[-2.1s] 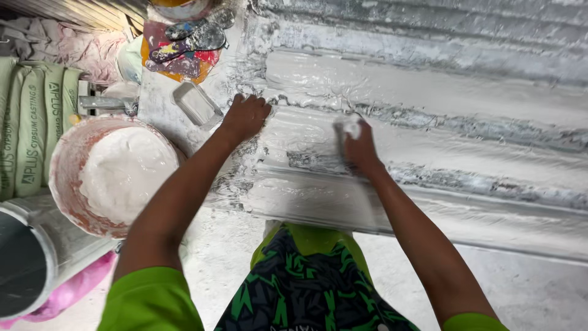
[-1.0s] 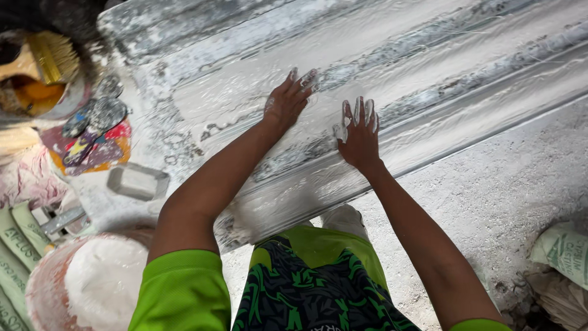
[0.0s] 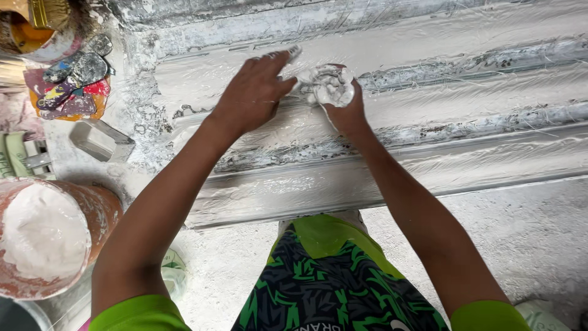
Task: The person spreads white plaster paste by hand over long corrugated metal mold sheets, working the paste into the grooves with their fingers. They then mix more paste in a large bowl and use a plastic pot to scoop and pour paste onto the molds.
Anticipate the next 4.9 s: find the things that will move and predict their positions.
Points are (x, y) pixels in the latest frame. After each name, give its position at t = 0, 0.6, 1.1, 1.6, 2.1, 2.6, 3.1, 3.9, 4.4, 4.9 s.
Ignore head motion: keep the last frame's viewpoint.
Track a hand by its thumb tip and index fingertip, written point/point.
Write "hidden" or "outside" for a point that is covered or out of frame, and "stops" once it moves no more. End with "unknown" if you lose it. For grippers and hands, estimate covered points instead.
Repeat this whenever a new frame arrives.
left hand: (277, 92)/(294, 84) (196, 64)/(201, 71) (256, 90)/(258, 83) (270, 76)/(272, 67) (207, 80)/(201, 66) (252, 114)/(282, 114) (341, 110)/(354, 98) (286, 115)/(296, 98) (347, 110)/(357, 102) (458, 90)/(475, 76)
right hand: (317, 99)/(339, 71) (290, 86)/(292, 76) (302, 98)/(305, 92) (303, 85)/(306, 65) (320, 133)/(324, 102) (324, 130)/(341, 101) (368, 114)/(395, 103) (351, 124)/(363, 98) (400, 113)/(430, 98) (493, 104)/(521, 80)

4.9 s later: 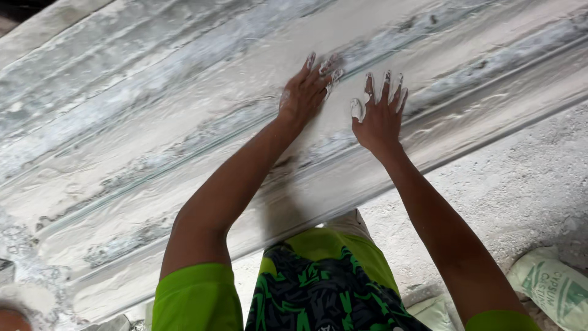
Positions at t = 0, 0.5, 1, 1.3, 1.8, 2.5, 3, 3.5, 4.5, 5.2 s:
left hand: (318, 102)/(331, 82) (428, 44)/(441, 25) outside outside outside outside outside outside outside outside
right hand: (354, 106)/(372, 74) (439, 84)/(463, 47) (560, 29)/outside outside outside outside outside outside outside outside

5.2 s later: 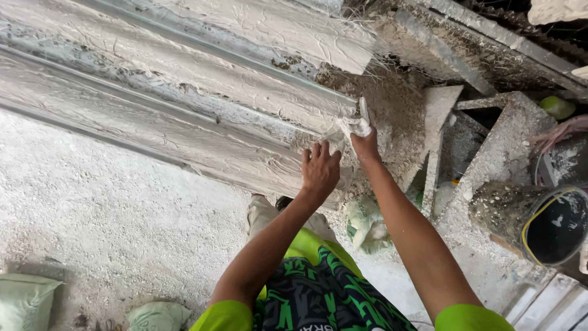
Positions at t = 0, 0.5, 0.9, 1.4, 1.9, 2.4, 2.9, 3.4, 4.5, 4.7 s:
left hand: (334, 160)/(337, 152) (312, 147)/(312, 139) (307, 147)/(299, 136) (239, 113)/(223, 99) (191, 97)/(172, 79) (151, 75)/(132, 59) (66, 45)/(58, 37) outside outside outside
right hand: (347, 125)/(350, 110) (355, 150)/(350, 121) (316, 118)/(299, 100) (230, 90)/(212, 63) (169, 65)/(145, 44) (130, 49)/(102, 21) (37, 10)/outside outside outside outside

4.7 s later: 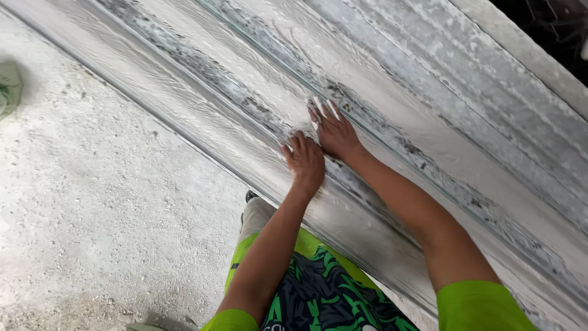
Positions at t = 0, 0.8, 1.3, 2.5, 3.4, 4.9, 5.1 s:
left hand: (314, 153)/(304, 139) (180, 47)/(169, 37) outside (140, 87)/(128, 71) (403, 315)/(398, 299) outside outside
right hand: (315, 129)/(310, 106) (178, 25)/outside outside (246, 83)/(259, 58) (472, 245)/(494, 223) (521, 288)/(524, 270) (482, 252)/(483, 227)

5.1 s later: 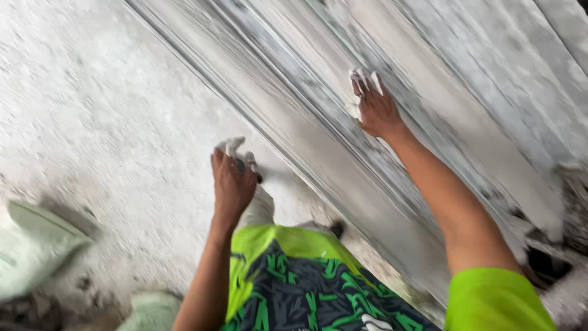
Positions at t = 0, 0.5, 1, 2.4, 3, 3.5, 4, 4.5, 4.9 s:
left hand: (250, 162)/(242, 139) (45, 22)/outside outside outside outside outside outside outside outside
right hand: (357, 114)/(357, 78) (258, 1)/outside outside outside outside outside outside outside outside

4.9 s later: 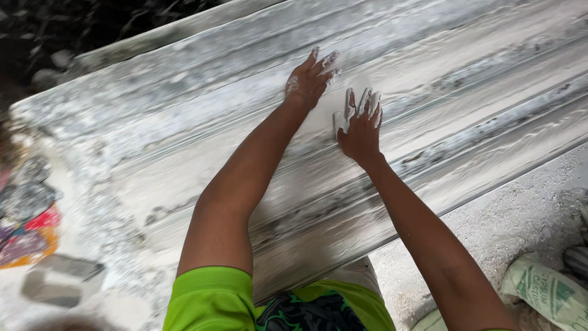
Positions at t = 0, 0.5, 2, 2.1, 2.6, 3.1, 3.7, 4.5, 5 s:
left hand: (327, 90)/(335, 72) (418, 40)/(425, 31) outside outside outside outside outside outside outside
right hand: (339, 130)/(354, 93) (484, 99)/(507, 61) outside outside outside outside outside outside outside

